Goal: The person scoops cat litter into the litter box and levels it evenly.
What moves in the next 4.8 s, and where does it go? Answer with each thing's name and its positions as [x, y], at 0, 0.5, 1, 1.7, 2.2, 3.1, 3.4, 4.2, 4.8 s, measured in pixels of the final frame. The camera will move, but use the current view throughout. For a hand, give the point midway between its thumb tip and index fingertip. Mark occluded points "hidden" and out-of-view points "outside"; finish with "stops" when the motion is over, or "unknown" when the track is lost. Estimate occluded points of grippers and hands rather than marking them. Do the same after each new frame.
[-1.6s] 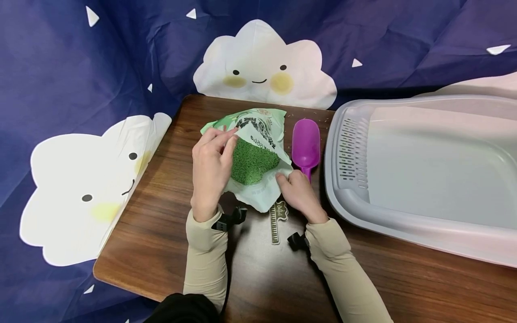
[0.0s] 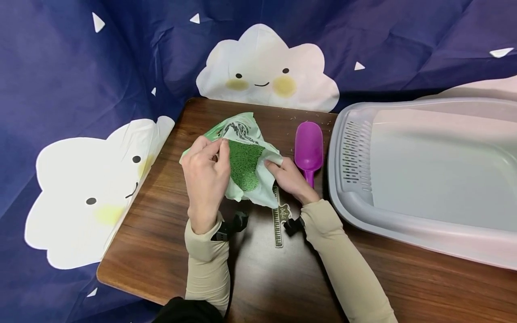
green cat litter bag: [241, 157] [240, 155] [245, 156] [249, 156] stops
purple plastic scoop: [309, 152] [309, 152] [309, 152] [309, 152] [309, 152] [310, 151] [308, 151] [305, 150] [303, 133]
left hand: [232, 145] [238, 135] [252, 134] [255, 135] [256, 136] [256, 136] [255, 136] [255, 139] [252, 140]
right hand: [268, 162] [270, 159] [283, 168] [287, 175] [300, 180] [314, 179] [314, 177] [314, 172] [316, 162]

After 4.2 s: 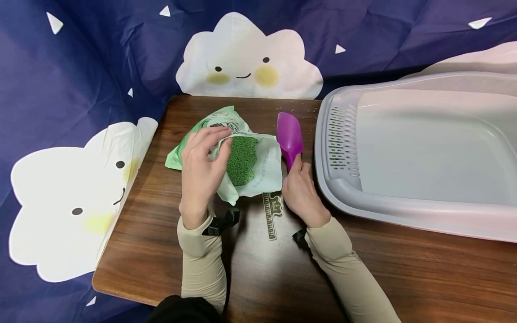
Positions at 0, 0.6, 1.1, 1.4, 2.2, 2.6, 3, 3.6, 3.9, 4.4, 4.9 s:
purple plastic scoop: [291, 141] [287, 124] [281, 117] [285, 110] [312, 101] [301, 122] [309, 145] [294, 171] [279, 175] [275, 182] [273, 182]
right hand: [302, 163] [302, 152] [302, 149] [306, 146] [334, 140] [335, 154] [349, 171] [336, 189] [318, 187] [310, 191] [309, 198]

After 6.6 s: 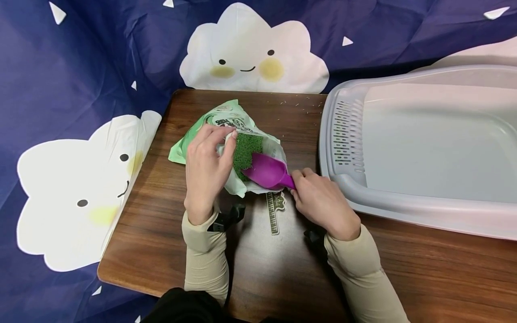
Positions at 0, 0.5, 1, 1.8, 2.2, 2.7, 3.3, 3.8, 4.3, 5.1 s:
purple plastic scoop: [270, 173] [269, 173] [268, 172] [264, 168] [262, 166] [256, 162] [250, 157] stops
right hand: [301, 189] [300, 190] [299, 189] [293, 181] [293, 182] [280, 176] [269, 171] stops

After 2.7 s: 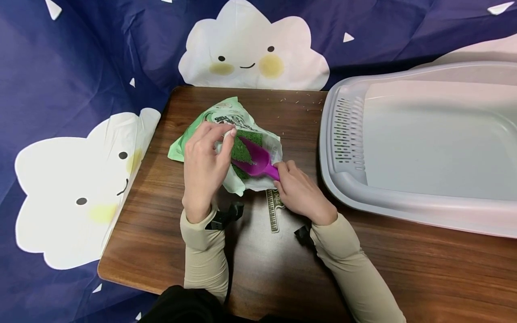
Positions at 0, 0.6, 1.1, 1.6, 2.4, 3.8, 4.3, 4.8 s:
purple plastic scoop: [255, 160] [250, 155] [250, 155] [249, 155] [249, 154] [267, 165] [278, 166] [294, 164]
right hand: [280, 174] [269, 169] [271, 169] [267, 169] [269, 168] [302, 180] [319, 181] [337, 183]

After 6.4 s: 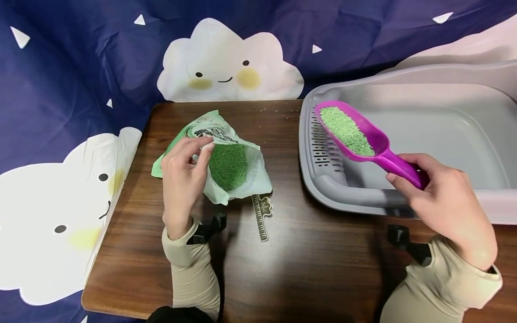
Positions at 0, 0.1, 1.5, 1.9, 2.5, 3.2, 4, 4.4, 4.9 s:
purple plastic scoop: [362, 140] [373, 136] [403, 128] [403, 130] [405, 134] stops
right hand: [397, 170] [406, 168] [437, 159] [439, 161] [440, 163] [440, 162] [444, 165] stops

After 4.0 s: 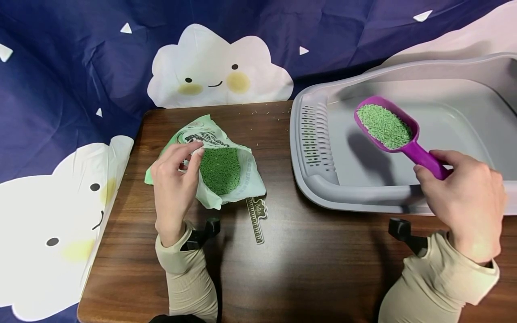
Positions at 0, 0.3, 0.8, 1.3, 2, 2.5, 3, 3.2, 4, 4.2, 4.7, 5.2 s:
purple plastic scoop: [394, 132] [395, 131] [395, 133] [395, 133] [397, 132] [395, 133] [395, 133] [395, 133] [397, 132] [397, 132] [399, 128] [402, 125]

